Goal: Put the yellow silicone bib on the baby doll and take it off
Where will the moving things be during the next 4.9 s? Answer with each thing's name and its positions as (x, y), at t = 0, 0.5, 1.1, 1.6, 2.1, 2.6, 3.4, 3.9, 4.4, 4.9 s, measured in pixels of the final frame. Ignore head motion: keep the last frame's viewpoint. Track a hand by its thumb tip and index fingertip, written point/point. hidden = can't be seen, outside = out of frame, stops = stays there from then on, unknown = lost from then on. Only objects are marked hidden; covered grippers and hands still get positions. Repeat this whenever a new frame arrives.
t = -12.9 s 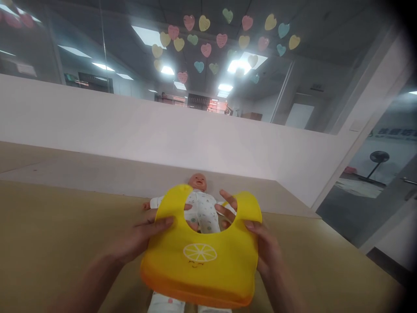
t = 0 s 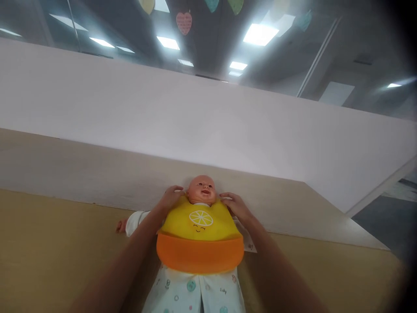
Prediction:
left hand: (185, 193)/(185, 190) (164, 224)/(171, 214) (153, 263)/(160, 237) outside outside/(158, 307) outside outside outside/(162, 301) outside/(163, 306) outside/(161, 307)
right hand: (223, 203)/(219, 199) (237, 238)/(231, 235) (244, 268)/(241, 242) outside/(250, 303) outside outside (248, 256)/(240, 242) (271, 244)/(275, 243) (269, 241)/(277, 253) (275, 240)/(279, 247)

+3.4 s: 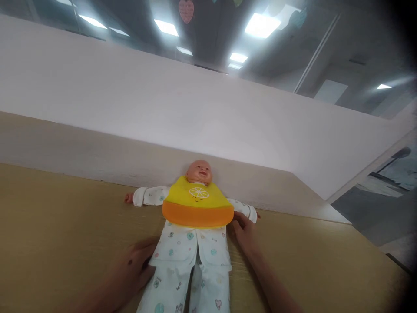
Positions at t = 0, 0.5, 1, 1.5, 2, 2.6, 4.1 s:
left hand: (151, 262)/(164, 260) (149, 261)/(164, 252) (150, 261)/(165, 254) (151, 260)/(163, 254) (152, 259)/(164, 252) (150, 260)/(162, 250) (150, 260)/(158, 249)
right hand: (234, 222)/(229, 213) (253, 212)/(257, 213) (252, 212)/(258, 221) (256, 210)/(260, 216) (257, 208)/(259, 213) (253, 211)/(254, 215) (256, 213)/(258, 200)

